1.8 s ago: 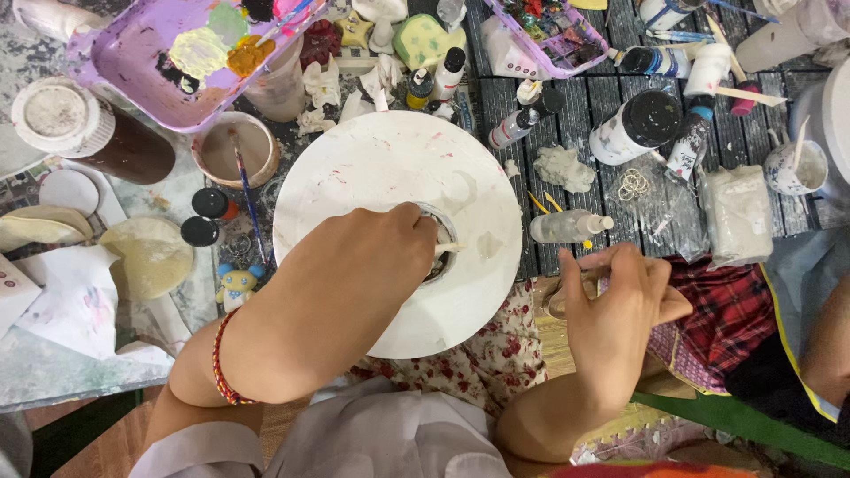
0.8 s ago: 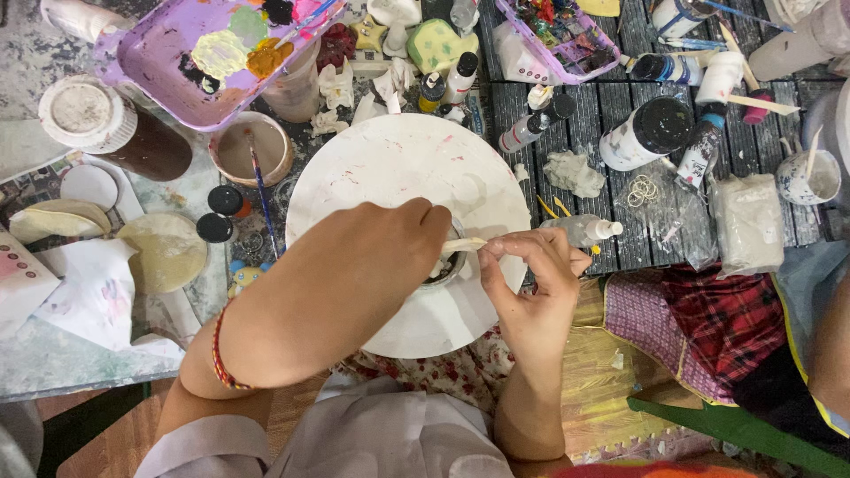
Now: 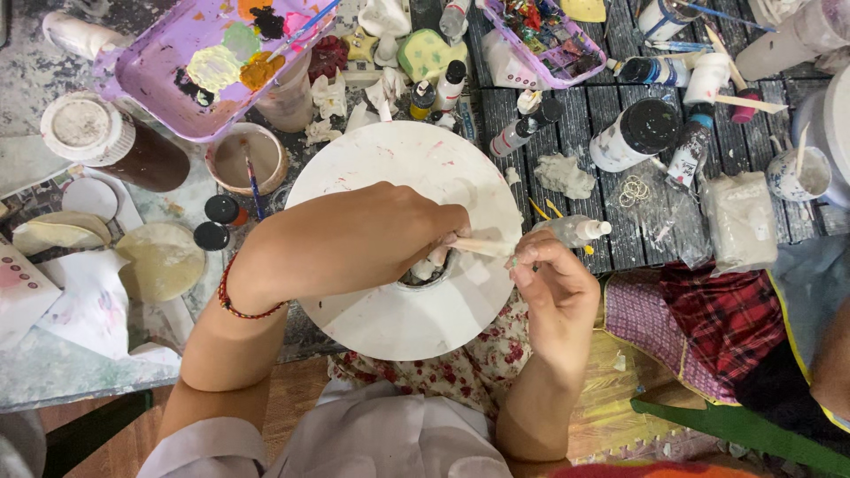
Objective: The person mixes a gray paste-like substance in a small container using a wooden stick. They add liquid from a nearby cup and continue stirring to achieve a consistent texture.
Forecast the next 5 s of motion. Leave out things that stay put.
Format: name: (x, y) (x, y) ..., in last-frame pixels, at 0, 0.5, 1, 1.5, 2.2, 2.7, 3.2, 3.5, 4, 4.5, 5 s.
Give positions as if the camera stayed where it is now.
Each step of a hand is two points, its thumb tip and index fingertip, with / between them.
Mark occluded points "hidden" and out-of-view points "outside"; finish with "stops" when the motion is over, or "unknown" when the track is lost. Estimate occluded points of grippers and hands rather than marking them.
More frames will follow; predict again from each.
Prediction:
wooden stirring stick: (467, 244) (473, 245) (474, 251) (468, 251) (463, 248) (467, 251) (459, 261) (409, 257) (403, 250) stops
left hand: (415, 253)/(429, 243) (433, 250)/(439, 241) (422, 252)/(436, 243) (426, 252)/(423, 245) (417, 259)/(426, 234) (426, 249)/(430, 243) (416, 258)/(420, 250) (355, 263)/(363, 242) (353, 258)/(353, 240) stops
right hand: (512, 268)/(518, 262) (570, 253)/(584, 243) (515, 272)/(518, 261) (508, 270)/(514, 257) (495, 255)/(503, 252) (536, 261)/(546, 255) (481, 284)/(495, 252) (428, 271)/(439, 253) (407, 250)/(411, 232) (421, 253)/(412, 234) (431, 255)/(428, 238)

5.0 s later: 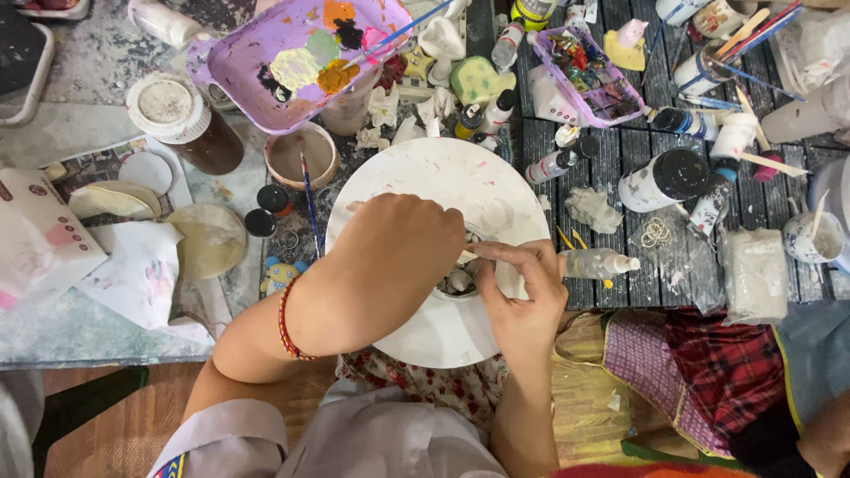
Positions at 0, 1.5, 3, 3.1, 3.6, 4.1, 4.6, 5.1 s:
wooden stirring stick: (466, 255) (485, 253) (486, 268) (485, 267) (486, 265) (485, 262) (480, 264) (478, 261)
left hand: (412, 262)/(420, 249) (429, 277)/(446, 253) (432, 274)/(459, 239) (429, 269)/(457, 237) (430, 270)/(460, 234) (428, 266)/(458, 233) (425, 270)/(451, 237) (418, 270)/(443, 238)

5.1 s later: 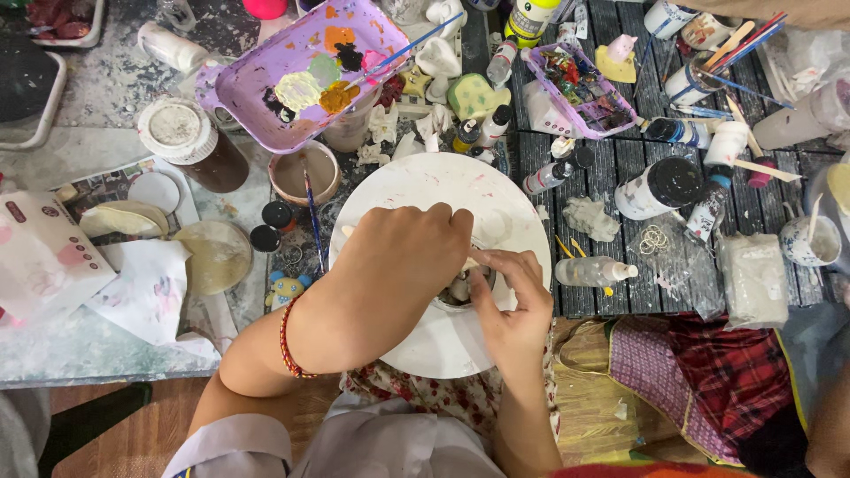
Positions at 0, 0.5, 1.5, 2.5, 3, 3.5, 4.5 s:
wooden stirring stick: (469, 263) (533, 296) (641, 352) (687, 268) (637, 283) (580, 283) (586, 287)
small cup of gray clay: (461, 280) (461, 280) (471, 286) (572, 295) (575, 276) (578, 268) (577, 268)
small clear spray bottle: (595, 272) (595, 272) (595, 272) (658, 244) (644, 226) stops
left hand: (411, 274)/(435, 242) (427, 258)/(445, 231) (493, 314)/(470, 245) (575, 326)/(583, 264) (578, 311)/(568, 242) (575, 305)/(570, 235) (579, 305)/(569, 232)
right hand: (475, 275)/(481, 257) (482, 275)/(476, 272) (686, 380)/(664, 368) (639, 251)/(668, 234) (740, 336)/(683, 336) (682, 334)/(625, 334) (713, 327)/(656, 334)

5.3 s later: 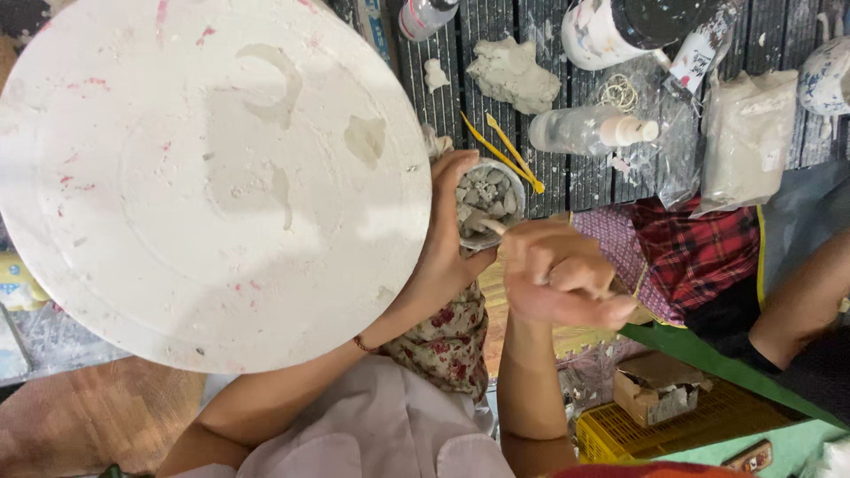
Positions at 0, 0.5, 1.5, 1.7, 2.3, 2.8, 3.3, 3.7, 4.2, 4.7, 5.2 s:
wooden stirring stick: (495, 228) (495, 329) (490, 306) (494, 308) (492, 302) (489, 297) (505, 317) (486, 294) (484, 295) (468, 283) (478, 308)
small cup of gray clay: (486, 202) (484, 311) (496, 296) (495, 301) (495, 294) (493, 296) (487, 301) (473, 294) (479, 290) (466, 288) hidden
left hand: (501, 248)/(475, 152) (484, 353)/(495, 272) (478, 330)/(514, 273) (482, 338)/(512, 271) (481, 333)/(510, 266) (481, 327)/(507, 265) (477, 335)/(499, 270) (480, 328)/(475, 267) (489, 322)/(477, 261) (482, 318)/(464, 261) unknown
right hand: (643, 300)/(565, 286) (625, 405)/(568, 389) (495, 371)/(497, 359) (583, 398)/(528, 364) (497, 362)/(497, 346) (577, 364)/(529, 340) (573, 408)/(542, 392) (537, 371)/(514, 379) (546, 389)/(510, 373) (546, 319)/(517, 333) (544, 391)/(519, 385)

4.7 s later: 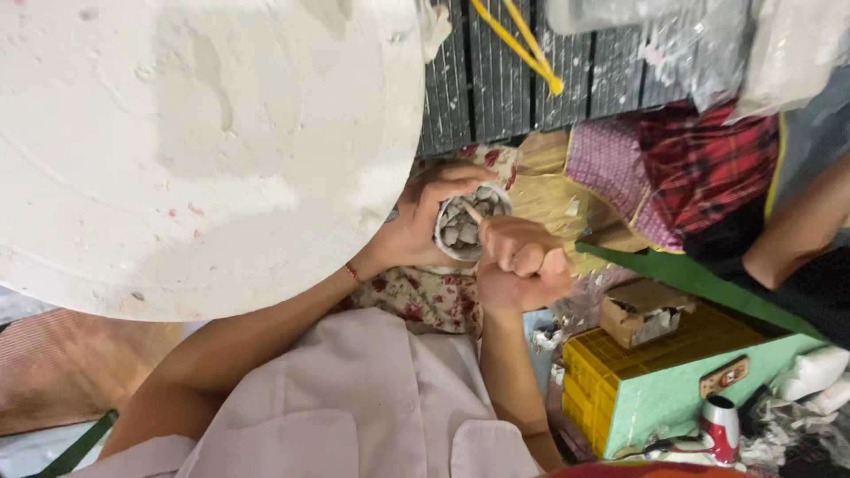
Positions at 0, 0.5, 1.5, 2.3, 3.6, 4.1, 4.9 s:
wooden stirring stick: (474, 214) (491, 244) (500, 248) (479, 240) (503, 197) (495, 187) (505, 249)
right hand: (569, 255)/(531, 272) (566, 337)/(532, 330) (598, 334)/(553, 328) (544, 346)/(512, 329) (593, 265)/(543, 275) (614, 159)/(575, 197) (643, 291)/(586, 309)

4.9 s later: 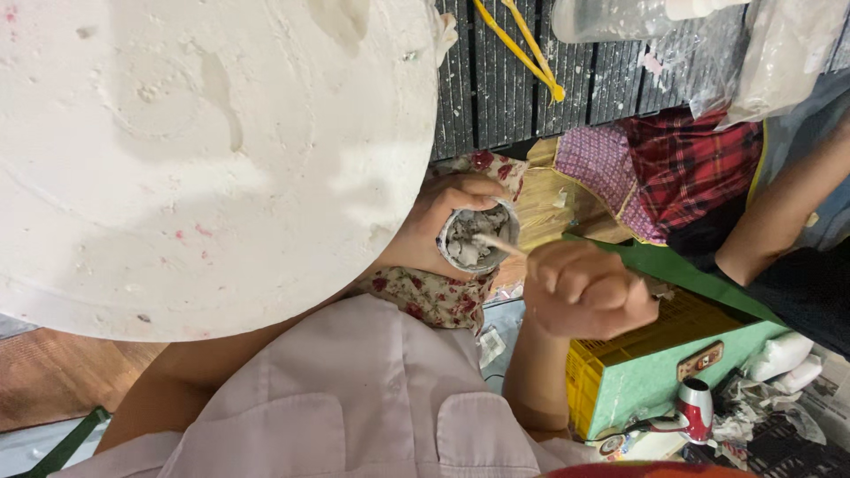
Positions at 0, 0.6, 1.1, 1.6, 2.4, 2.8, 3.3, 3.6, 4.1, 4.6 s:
wooden stirring stick: (505, 247) (471, 237) (435, 340) outside stops
small cup of gray clay: hidden (477, 226) (442, 330) (58, 253) (47, 167) stops
right hand: (641, 286)/(585, 304) (514, 285)/(501, 284) outside/(532, 406) unknown

